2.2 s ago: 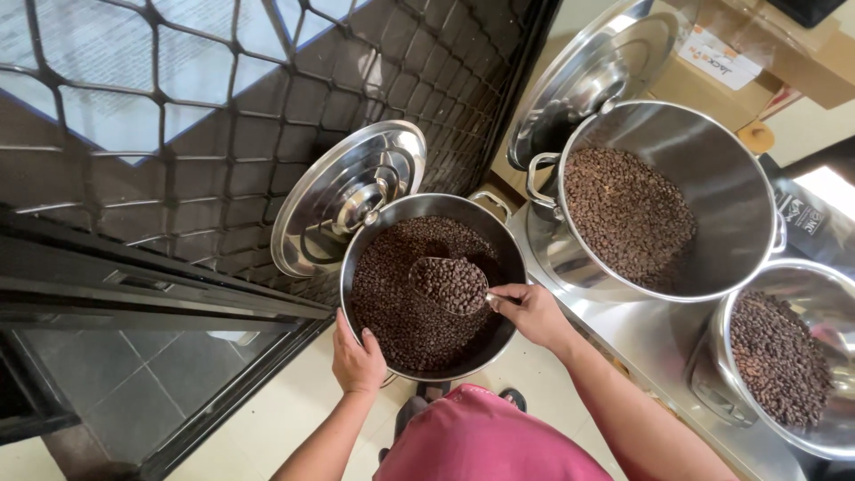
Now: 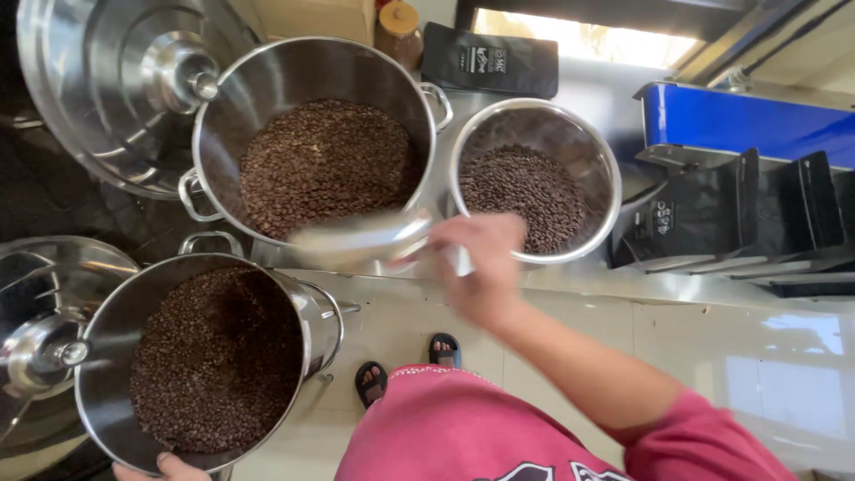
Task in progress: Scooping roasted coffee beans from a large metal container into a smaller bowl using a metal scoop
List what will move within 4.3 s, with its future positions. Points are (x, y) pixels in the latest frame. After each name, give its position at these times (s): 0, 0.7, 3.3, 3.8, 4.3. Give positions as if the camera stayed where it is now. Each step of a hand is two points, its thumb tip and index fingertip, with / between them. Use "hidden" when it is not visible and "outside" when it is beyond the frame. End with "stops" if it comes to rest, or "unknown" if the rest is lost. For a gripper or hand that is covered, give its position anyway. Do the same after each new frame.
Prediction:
metal scoop: (367, 240) (245, 340) (569, 180) (581, 171) (328, 292)
right hand: (444, 238)/(428, 240) (267, 359)/(270, 355) (603, 196)/(605, 192) (615, 183)/(617, 178) (401, 281)/(385, 274)

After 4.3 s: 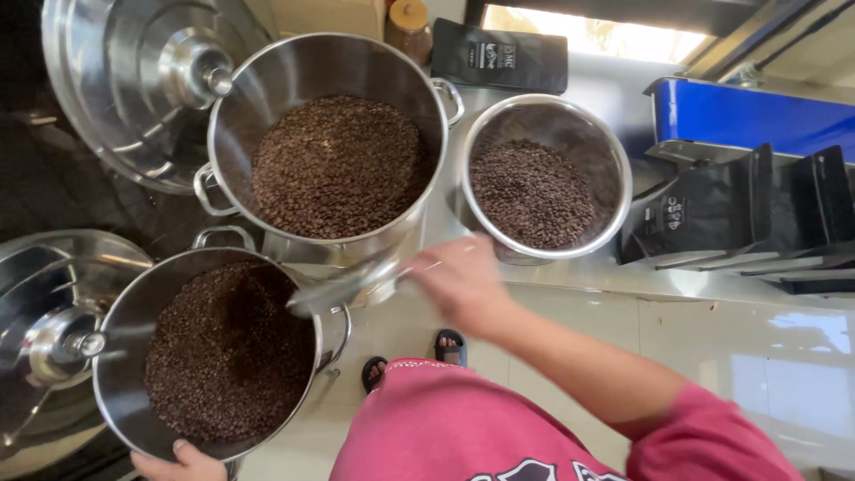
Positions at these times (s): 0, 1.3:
metal scoop: (347, 286) (226, 359)
left hand: (181, 445)/(131, 455) (192, 440)/(150, 446)
right hand: (419, 276)/(403, 269) (268, 340)/(270, 331)

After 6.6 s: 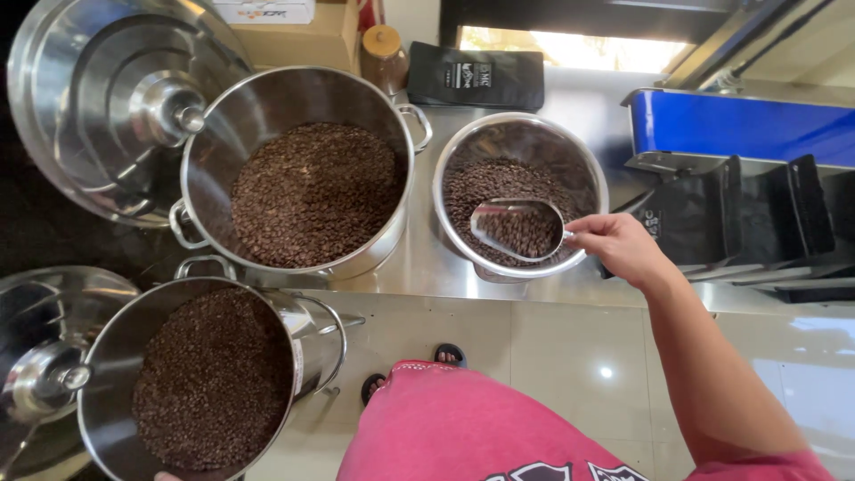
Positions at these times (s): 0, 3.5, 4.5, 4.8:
metal scoop: (520, 228) (221, 388) (581, 213) (556, 197)
large round steel pot lid: (134, 107) (134, 107) (134, 107) (157, 108)
left hand: (186, 444)/(149, 444) (174, 476)/outside (71, 129)/outside (84, 109)/(71, 117)
right hand: (570, 242)/(562, 227) (247, 379)/(255, 375) (603, 238)/(611, 233) (577, 213)/(567, 212)

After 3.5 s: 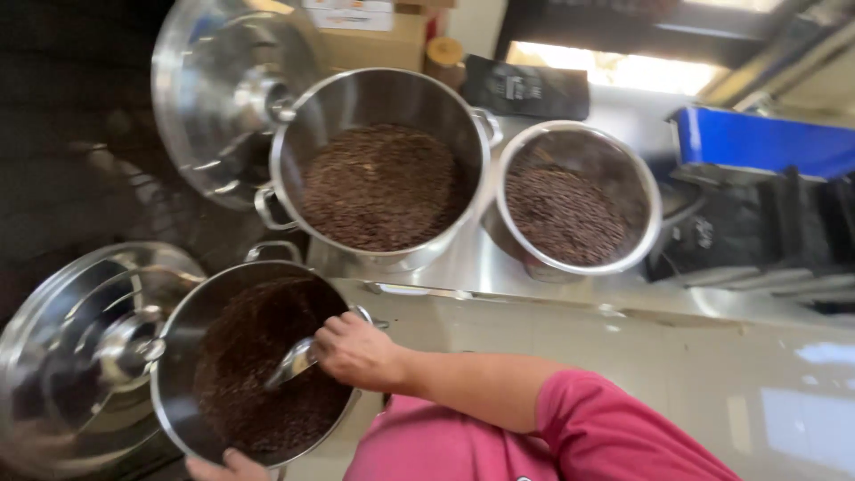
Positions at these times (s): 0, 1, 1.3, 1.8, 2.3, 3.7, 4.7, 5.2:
metal scoop: (297, 361) (633, 216) (606, 201) (623, 194) (621, 182) (606, 198) (601, 190) (585, 185)
large round steel pot lid: (243, 96) (243, 96) (260, 95) (384, 134) (407, 152) (374, 168) stops
left hand: (229, 453)/(190, 462) (193, 107)/(105, 72) (200, 92)/(187, 98) (435, 184)/(430, 189) (485, 221)/(473, 209) (508, 239)/(479, 227) (535, 249)/(494, 241) (512, 228)/(483, 217)
right hand: (321, 354)/(327, 351) (656, 239)/(662, 236) (627, 216)/(616, 215) (654, 209)/(650, 212) (657, 199)/(653, 201) (645, 205)/(642, 203) (629, 212)/(627, 203) (616, 200)/(610, 193)

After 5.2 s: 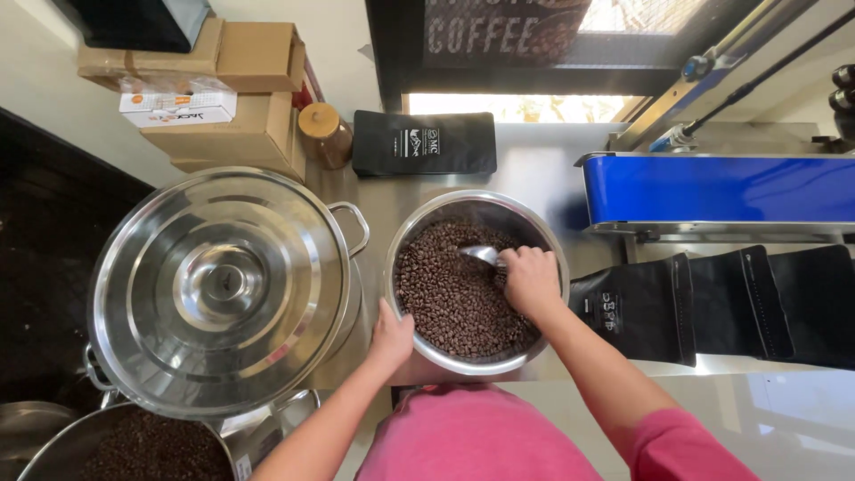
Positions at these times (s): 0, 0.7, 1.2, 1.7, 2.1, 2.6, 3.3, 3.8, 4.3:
metal scoop: (484, 255) (519, 256) (496, 277) (519, 241) (512, 244) (496, 292) (505, 244) (480, 258) (486, 271)
left hand: (410, 311)/(383, 296) (420, 331)/(389, 321) (423, 333)/(392, 320) (418, 333)/(389, 314) (422, 336)/(390, 319) (422, 329)/(388, 308) (415, 331)/(389, 310) (413, 322)/(387, 301) (419, 336)/(390, 316)
right hand: (517, 271)/(511, 262) (549, 272)/(544, 265) (533, 293)/(521, 276) (554, 270)/(545, 253) (551, 265)/(542, 254) (537, 304)/(522, 296) (540, 270)/(527, 256) (508, 271)/(498, 267) (521, 290)/(510, 279)

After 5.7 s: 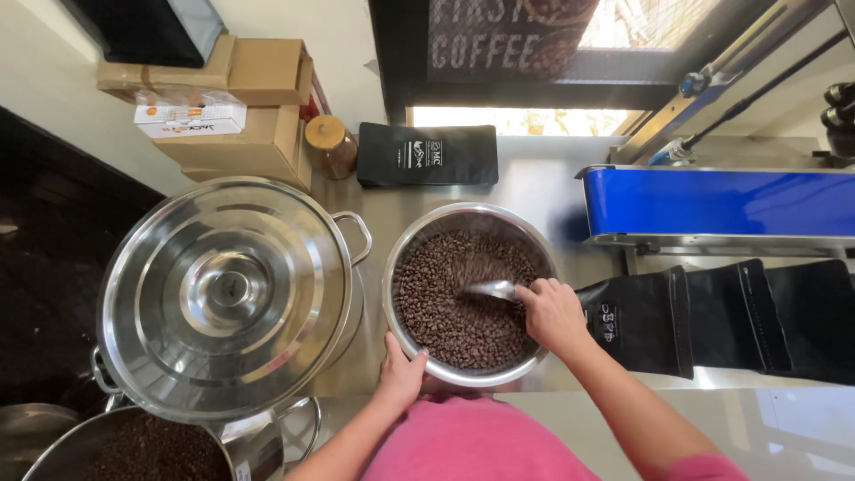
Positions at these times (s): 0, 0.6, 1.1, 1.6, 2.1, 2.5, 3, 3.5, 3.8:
metal scoop: (493, 290) (498, 256) (477, 265) (490, 278) (488, 256) (499, 282) (512, 254) (491, 296) (480, 311)
left hand: (424, 351)/(387, 332) (411, 343)/(395, 331) (415, 334)/(386, 310) (417, 340)/(390, 319) (405, 327)/(382, 308) (426, 350)/(395, 336) (405, 331)/(385, 315) (436, 359)/(404, 337) (405, 335)/(386, 311)
right hand: (531, 302)/(515, 290) (533, 283)/(520, 263) (510, 281)/(496, 277) (527, 294)/(515, 287) (519, 276)/(509, 266) (540, 296)/(526, 286) (549, 278)/(539, 266) (530, 306)/(520, 302) (519, 323)/(508, 315)

